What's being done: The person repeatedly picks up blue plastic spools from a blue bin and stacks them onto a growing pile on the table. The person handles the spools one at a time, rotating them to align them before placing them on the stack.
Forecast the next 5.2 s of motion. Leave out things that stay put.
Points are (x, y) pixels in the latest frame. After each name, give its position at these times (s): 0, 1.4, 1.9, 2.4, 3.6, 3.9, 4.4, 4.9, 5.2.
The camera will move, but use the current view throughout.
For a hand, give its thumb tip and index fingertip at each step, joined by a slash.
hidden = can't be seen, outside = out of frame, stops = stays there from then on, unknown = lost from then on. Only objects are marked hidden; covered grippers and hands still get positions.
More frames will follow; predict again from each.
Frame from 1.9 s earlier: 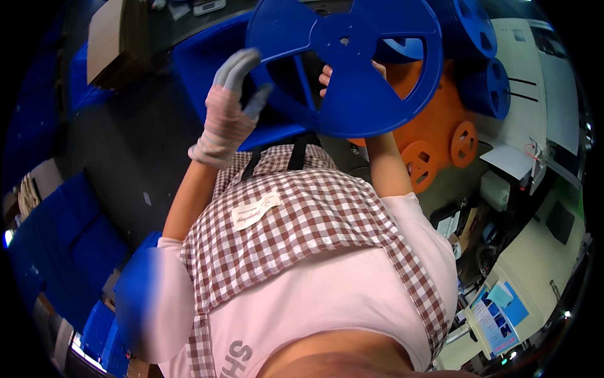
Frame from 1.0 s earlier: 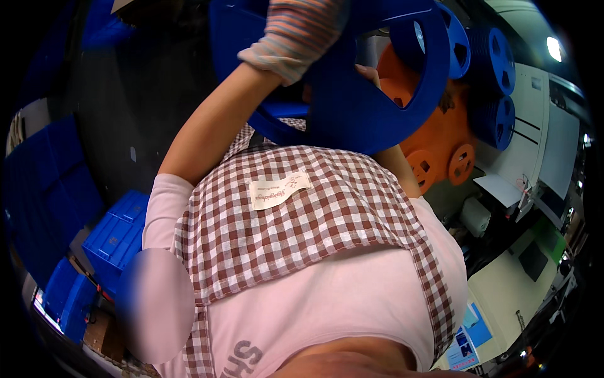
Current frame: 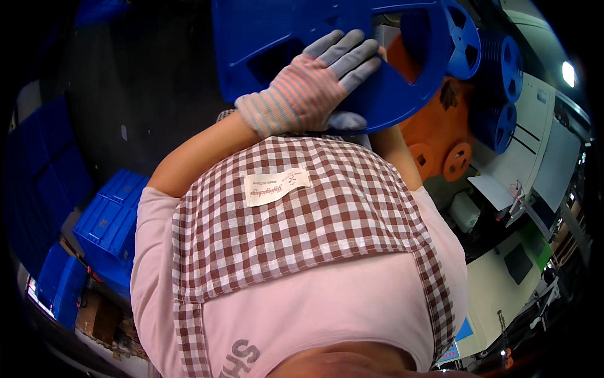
blue plastic spool: (334, 24) (352, 29) (392, 41) (456, 65) (250, 39) (255, 40) (256, 44) (273, 35) hidden
blue plastic spool: (459, 38) (459, 38) (459, 38) (459, 38) (459, 38) (459, 38) (459, 38) (459, 38) (520, 67)
left hand: (363, 122)/(375, 63) (290, 95)/(289, 74) (227, 68)/(207, 61) outside (270, 110)/(255, 97) (302, 88)/(278, 79) (252, 60)/(238, 56) (274, 111)/(264, 104) (257, 142)/(247, 131)
right hand: (385, 46)/(351, 41) (375, 47)/(342, 48) (424, 68)/(379, 62) (489, 123)/(428, 99) (247, 30)/(238, 44) (251, 34)/(245, 47) (278, 54)/(265, 63) (364, 99)/(353, 91) (514, 83)/(529, 86)

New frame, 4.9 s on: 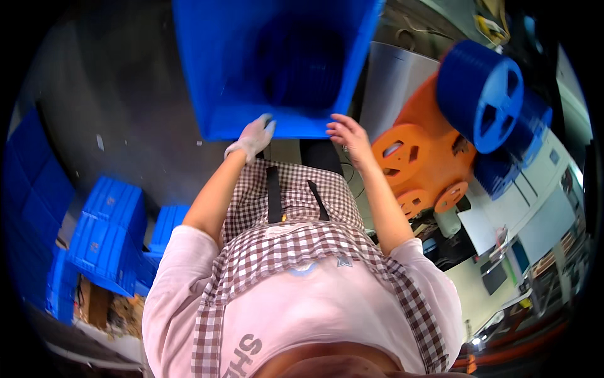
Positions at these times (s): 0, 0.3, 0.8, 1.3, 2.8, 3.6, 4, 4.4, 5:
blue plastic spool: (500, 104) (503, 111) (512, 135) (495, 303) outside outside outside outside (428, 343)
left hand: (274, 122)/(267, 115) (257, 143)/(251, 134) (301, 128)/(300, 108) (473, 266)/(517, 260) (327, 333)/(352, 348) (466, 311)/(506, 345) (501, 215)/(552, 204) (393, 245)/(435, 220) (296, 200)/(302, 170)
right hand: (338, 122)/(334, 114) (479, 116)/(497, 119) (497, 130)/(506, 114) (481, 239)/(468, 235) (421, 288)/(368, 301) (411, 272)/(354, 272) (406, 246)/(348, 246) (432, 234)/(394, 223) (419, 213)/(398, 185)

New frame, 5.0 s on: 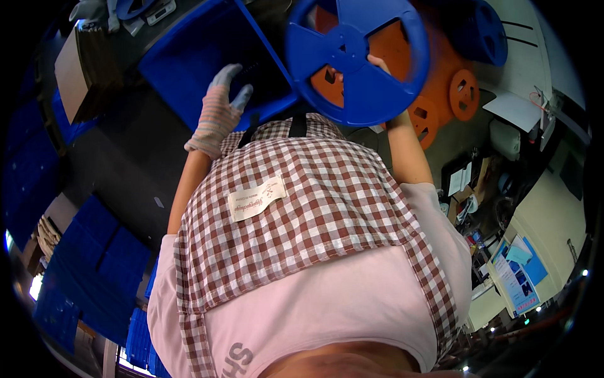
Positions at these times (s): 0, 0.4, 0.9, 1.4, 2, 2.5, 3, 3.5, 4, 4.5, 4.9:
blue plastic spool: (345, 49) (353, 69) (345, 55) (345, 55) (345, 55) (345, 55) (345, 55) (345, 55) hidden hidden hidden
blue plastic spool: (391, 0) (391, 0) outside outside (238, 39) (174, 81) (148, 124) (195, 74) (354, 57) (344, 49) (344, 49)
left hand: (251, 89)/(242, 65) (235, 122)/(233, 104) (233, 146)/(228, 130) (235, 100)/(235, 79) outside outside (330, 36)/outside (176, 5)/outside (229, 105)/(229, 94) (229, 133)/(228, 123) (228, 156)/(225, 144)
right hand: (367, 58)/(342, 54) (338, 85)/(362, 74) outside (378, 6)/outside (323, 43)/(282, 41) (320, 42)/(269, 46) (331, 40)/(281, 46) (356, 54)/(308, 49) (350, 77)/(365, 60) (349, 41)/(366, 24) (349, 9)/outside

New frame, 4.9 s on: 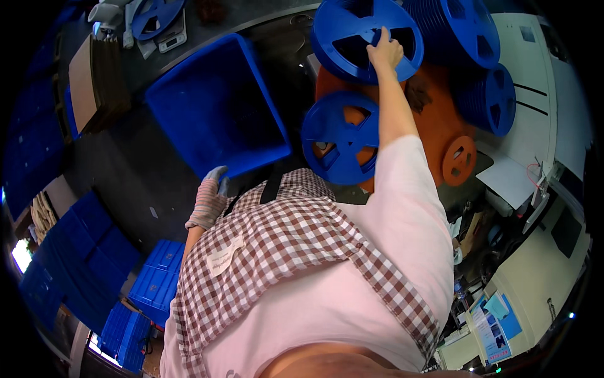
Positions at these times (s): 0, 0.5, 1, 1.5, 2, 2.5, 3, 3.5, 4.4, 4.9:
blue plastic spool: (372, 36) (261, 120) (194, 193) (215, 159) (215, 148) (248, 116) (275, 109) (287, 105) (329, 132) (329, 132)
left hand: (225, 177)/(224, 165) (267, 69)/(266, 41) (315, 46)/(300, 42) (268, 74)/(270, 40) (280, 51)/(284, 42) (279, 69)/(283, 40) (288, 161)/(304, 123) (285, 143)/(296, 116) (242, 162)/(247, 150) (229, 191)/(230, 179)
right hand: (368, 45)/(383, 27) (366, 81)/(319, 72) (331, 106)/(295, 89) (349, 99)/(300, 91) (345, 99)/(296, 102) (355, 90)/(309, 79) (353, 105)/(332, 94) (354, 101)/(323, 89) (361, 83)/(377, 69) (362, 45)/(376, 26)

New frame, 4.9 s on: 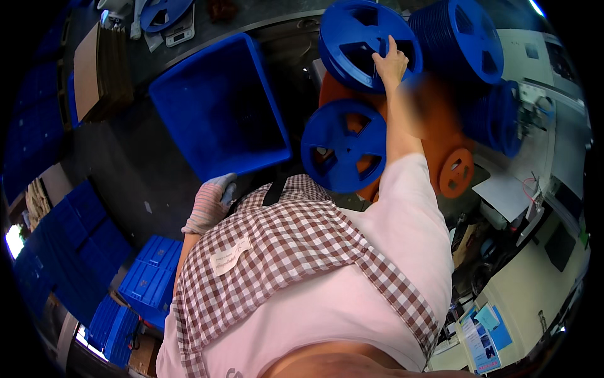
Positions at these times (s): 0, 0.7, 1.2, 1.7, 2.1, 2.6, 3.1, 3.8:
blue plastic spool: (376, 43) (297, 96) (291, 123) (265, 165) (299, 146) (360, 143) (371, 134) (351, 139)
blue plastic spool: hidden hidden hidden hidden hidden hidden (388, 61) (380, 51)
left hand: (233, 187)/(235, 175) (335, 71)/(310, 40) (271, 80)/(272, 48) (284, 50)/(300, 38) (325, 152)/(353, 112) (267, 135)/(274, 118) (250, 155)/(254, 142) (227, 189)/(228, 177)
right hand: (373, 54)/(389, 36) (340, 101)/(302, 87) (370, 101)/(322, 88) (369, 103)/(323, 96) (369, 109)/(346, 93) (382, 120)/(371, 105) (359, 134)/(379, 126) (376, 64)/(394, 47)

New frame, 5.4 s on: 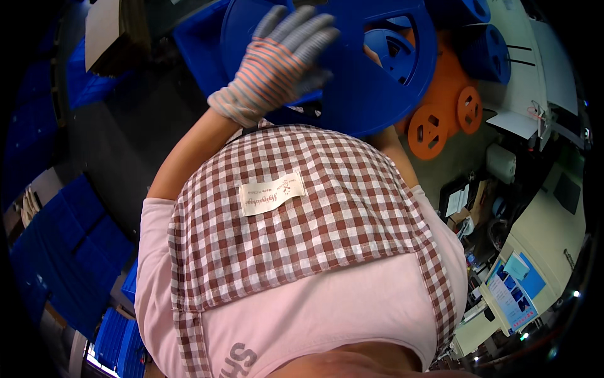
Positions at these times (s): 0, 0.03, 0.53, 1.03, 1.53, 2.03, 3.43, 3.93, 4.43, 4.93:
blue plastic spool: (327, 30) (325, 32) (330, 41) (316, 40) (367, 53) (374, 88) (384, 60) stops
blue plastic spool: hidden hidden hidden (386, 22) (386, 22) (386, 22) (328, 35) (324, 43) (326, 39) (322, 35)
left hand: (320, 65)/(327, 25) (332, 80)/(341, 37) (285, 120)/(292, 100) (349, 17)/outside (197, 43)/(191, 32) (221, 110)/(223, 99) (327, 35)/outside (290, 19)/(297, 5) (284, 21)/(283, 17) (347, 109)/(362, 55)
right hand: (372, 52)/(322, 45) (371, 52)/(321, 45) (369, 55)/(318, 52) (348, 57)/(307, 57) (396, 74)/(357, 62) (365, 97)/(380, 83) (364, 55)/(330, 49) (366, 62)/(322, 62) (373, 58)/(326, 55) (368, 63)/(336, 54)

